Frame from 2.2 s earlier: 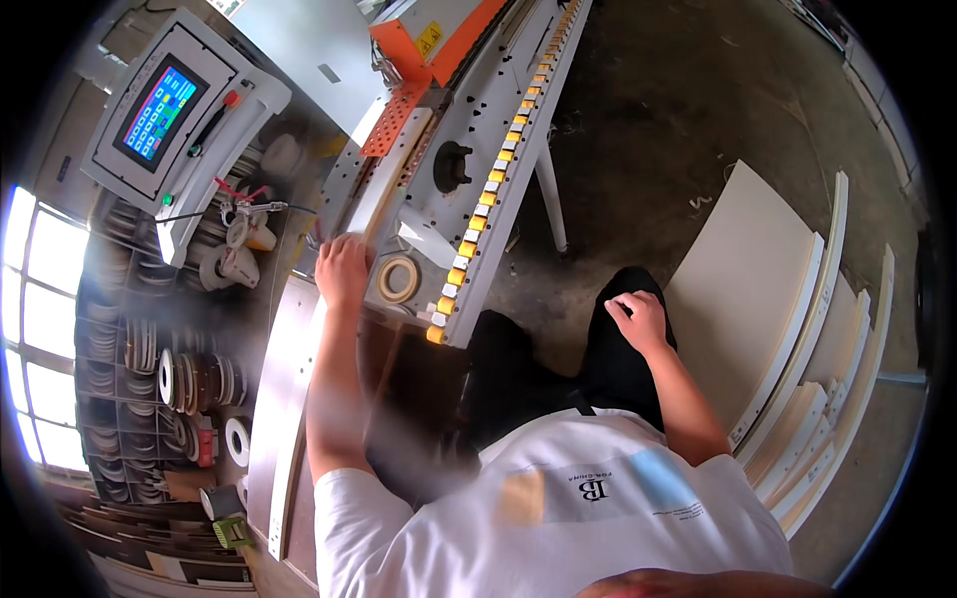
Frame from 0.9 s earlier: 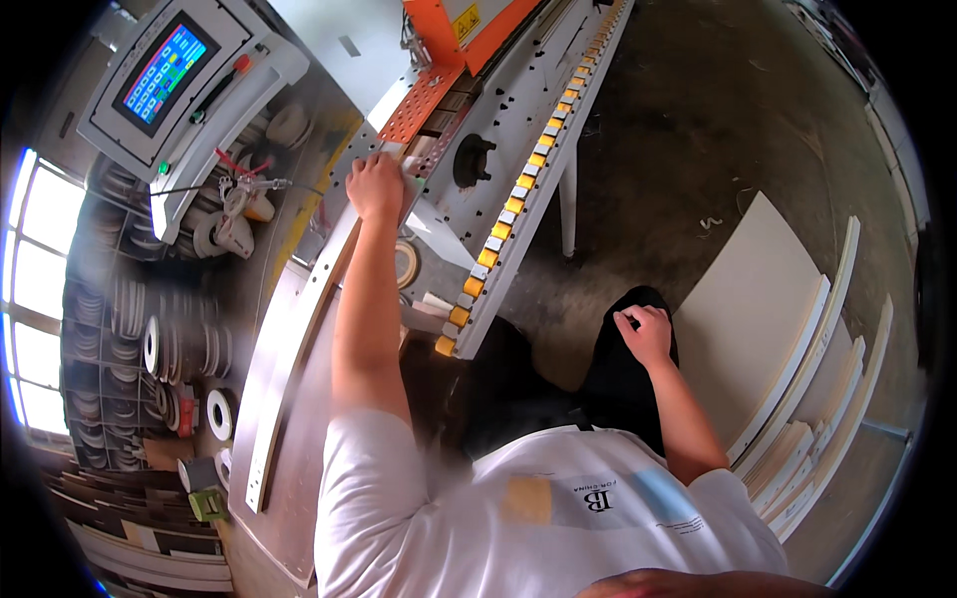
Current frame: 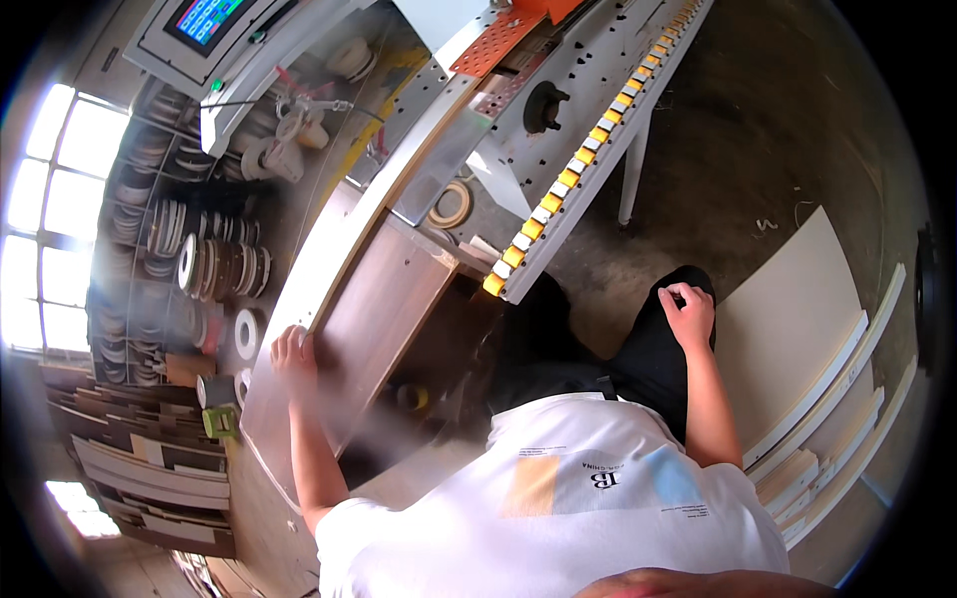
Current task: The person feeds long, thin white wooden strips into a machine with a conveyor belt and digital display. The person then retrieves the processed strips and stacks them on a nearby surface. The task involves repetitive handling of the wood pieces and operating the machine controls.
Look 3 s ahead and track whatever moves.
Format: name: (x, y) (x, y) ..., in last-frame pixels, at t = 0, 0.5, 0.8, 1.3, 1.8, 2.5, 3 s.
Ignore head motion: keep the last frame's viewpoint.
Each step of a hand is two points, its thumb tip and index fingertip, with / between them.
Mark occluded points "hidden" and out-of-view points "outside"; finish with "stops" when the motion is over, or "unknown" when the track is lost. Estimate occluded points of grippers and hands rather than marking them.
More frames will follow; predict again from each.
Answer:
white wooden strip: (377, 191) (409, 153) (430, 128) (447, 104) (452, 101) hidden hidden
white wooden strip: (818, 390) (818, 390) (818, 390) (818, 390) (818, 390) (776, 434) (769, 438)
left hand: (307, 336)/(299, 326) (334, 281)/(329, 280) (357, 241)/(351, 243) (399, 175)/(395, 181) (423, 154)/(421, 149) (422, 157)/(419, 154) (420, 160)/(419, 160)
right hand: (663, 291)/(670, 295) (663, 290)/(669, 295) (664, 292)/(670, 296) (664, 290)/(671, 294) (665, 292)/(672, 297) (742, 436)/(761, 445) (741, 444)/(755, 455)

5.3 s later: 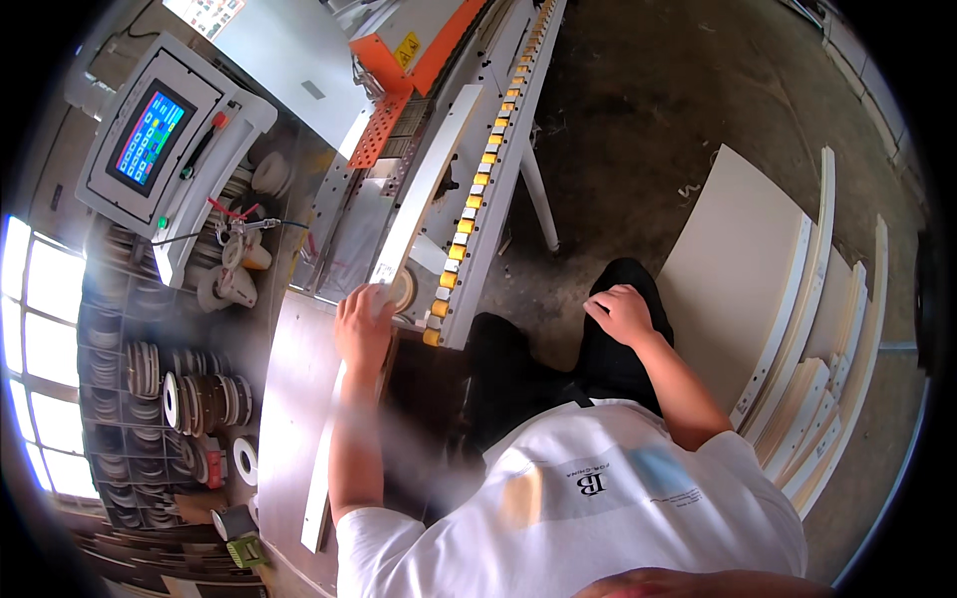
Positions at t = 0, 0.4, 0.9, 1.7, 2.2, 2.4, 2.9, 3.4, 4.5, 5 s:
white wooden strip: (368, 303) (325, 327) (316, 335) (314, 307) (330, 274) (328, 268) (326, 276) (331, 262) (359, 191) (379, 151)
white wooden strip: (781, 326) (781, 326) (781, 326) (781, 326) (781, 326) (781, 326) (781, 326) (781, 326) (781, 326) (768, 353)
left hand: (382, 310)/(371, 293) (327, 348)/(320, 335) (347, 262)/(340, 260) (347, 237)/(344, 240) (369, 187)/(363, 187) (364, 203)/(355, 194) (305, 382)/(294, 374) (307, 369)/(302, 367) (350, 236)/(345, 236) (347, 238)/(345, 238)
right hand: (588, 305)/(594, 307) (588, 303)/(592, 303) (593, 305)/(598, 305) (591, 304)/(597, 304) (591, 297)/(599, 299) (589, 293)/(596, 294) (592, 297)/(598, 296) (589, 300)/(595, 300) (603, 297)/(607, 295) (741, 367)/(763, 369)

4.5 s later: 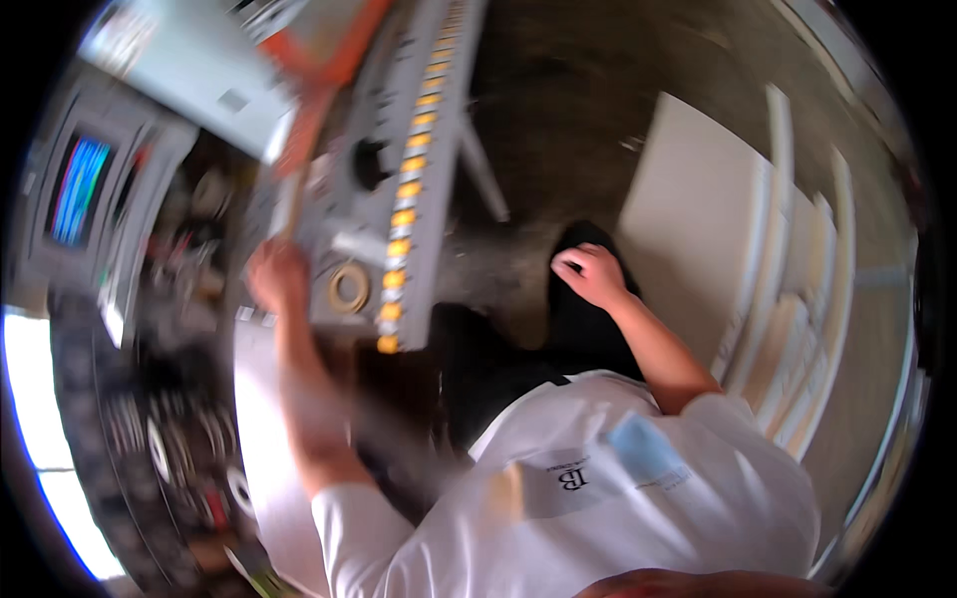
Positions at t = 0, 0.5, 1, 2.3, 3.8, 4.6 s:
white wooden strip: (287, 200) (302, 154) hidden hidden hidden hidden
white wooden strip: (751, 277) (740, 297) (724, 298) (512, 203) (262, 362) (261, 342)
left hand: (286, 250)/(281, 251) (283, 253)/(281, 253) (282, 254)/(282, 258) (392, 274)/(396, 253) (288, 302)/(277, 289) (283, 257)/(281, 254)
right hand: (560, 266)/(564, 264) (713, 312)/(735, 311) (701, 320)/(721, 318) (602, 279)/(620, 251) (553, 273)/(558, 273) (557, 264)/(560, 266)

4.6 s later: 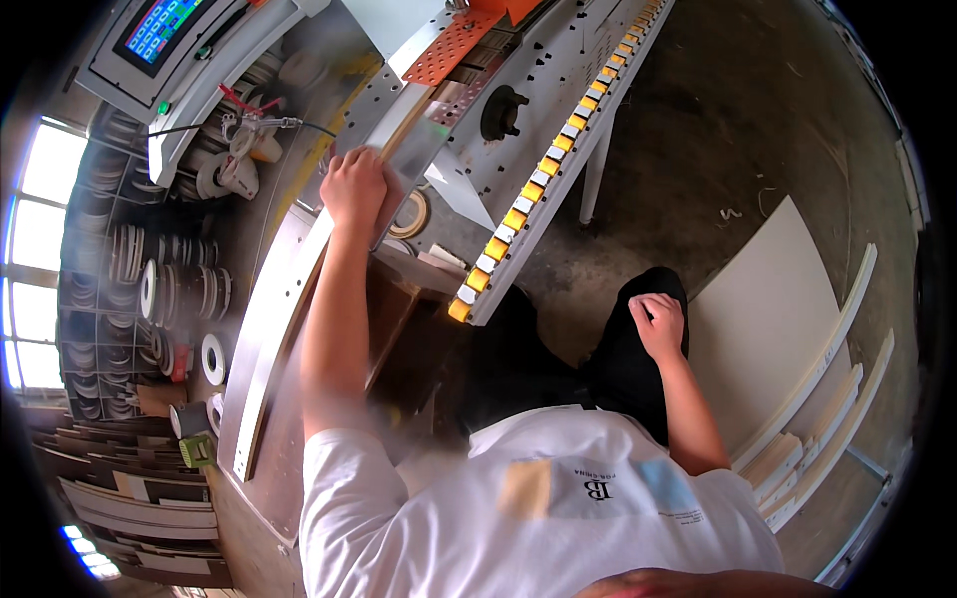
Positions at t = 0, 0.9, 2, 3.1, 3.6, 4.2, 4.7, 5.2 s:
white wooden strip: (317, 242) (342, 198) (358, 176) (412, 98) hidden hidden hidden hidden
long white wooden strip: (827, 359) (827, 359) (827, 359) (827, 359) (827, 359) (827, 359) (827, 359) (786, 422)
left hand: (375, 161)/(373, 157) (402, 145)/(400, 129) (310, 273)/(305, 268) (358, 196)/(353, 180) unknown
right hand: (634, 301)/(635, 304) (636, 296)/(639, 302) (633, 297)/(636, 300) (628, 297)/(632, 302) (633, 302)/(637, 308) (608, 315)/(620, 328) (693, 364)/(701, 358) (706, 458)/(727, 466)

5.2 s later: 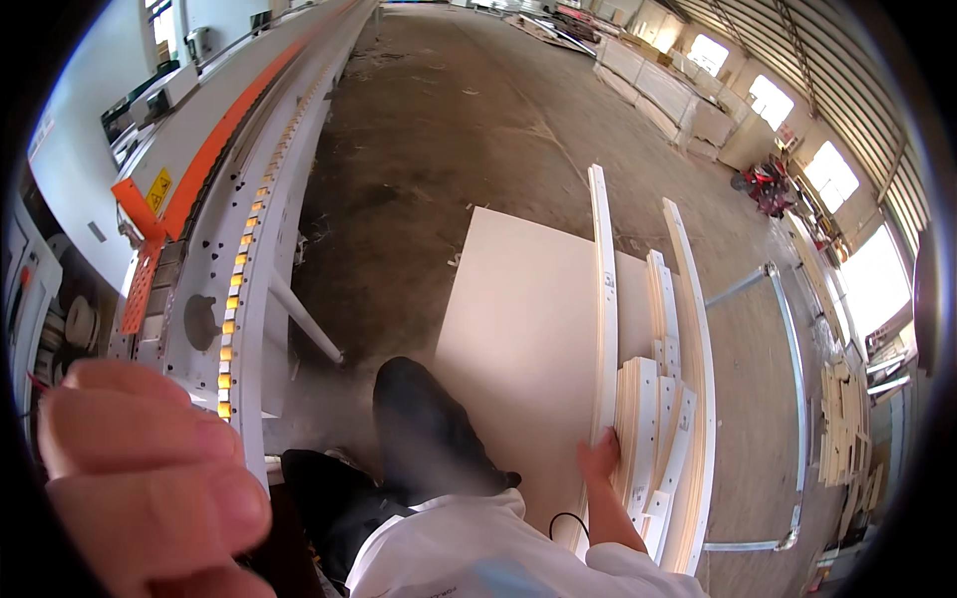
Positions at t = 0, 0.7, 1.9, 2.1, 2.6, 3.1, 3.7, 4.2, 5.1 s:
long white wooden strip: (607, 359) (606, 333) (586, 352) (612, 333) (664, 232) (480, 248) (267, 559) (225, 548) (141, 552)
left hand: (254, 562)/(86, 456) (291, 479)/(268, 449) (388, 492)/(380, 472) (391, 492)/(382, 473) (382, 466)/(374, 445) (345, 454)/(336, 434) (367, 484)/(350, 434) (289, 588)/(252, 564) (188, 577)/(169, 562)
right hand: (582, 443)/(608, 428) (582, 386)/(604, 369) (574, 415)/(593, 414) (609, 401)/(630, 396) (754, 367)/(776, 330) (766, 321)/(780, 292) (457, 403)/(416, 383) (377, 270)/(356, 260) (348, 407)/(333, 382)

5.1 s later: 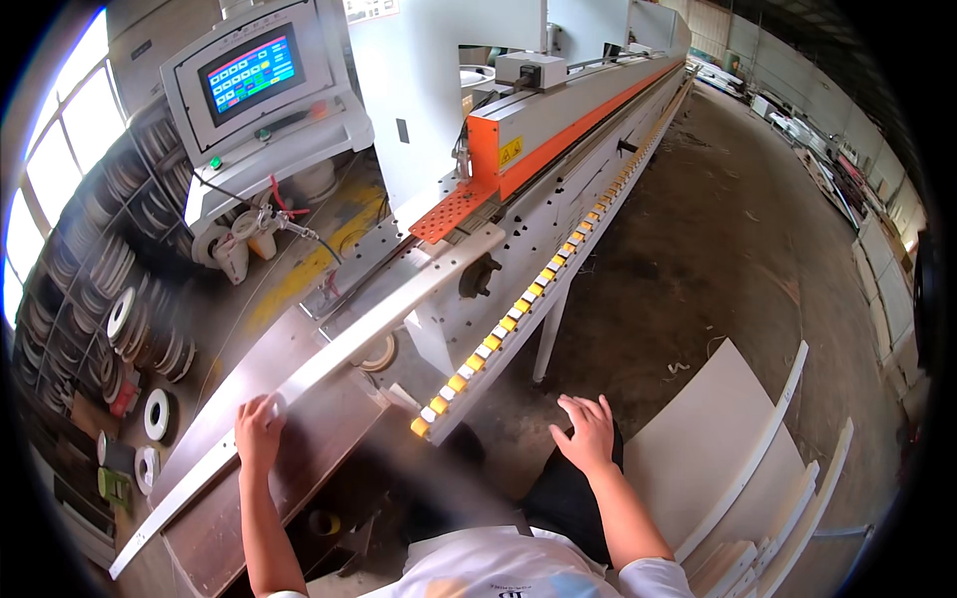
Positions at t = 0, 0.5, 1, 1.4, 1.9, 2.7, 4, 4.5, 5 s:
long white wooden strip: (292, 389) (261, 390) (281, 374) (323, 333) (347, 306) (317, 337) (350, 302) (342, 313) (367, 291)
left hand: (278, 420)/(275, 398) (282, 392)/(277, 371) (353, 327)/(353, 306) (383, 285)/(381, 283) (415, 254)/(413, 255) (282, 394)/(277, 383) (347, 331)/(345, 314) (258, 419)/(253, 410) (301, 365)/(301, 362)
right hand: (555, 427)/(562, 402) (571, 445)/(582, 425) (565, 441)/(575, 425) (578, 444)/(588, 431) (571, 439)/(580, 428) stops

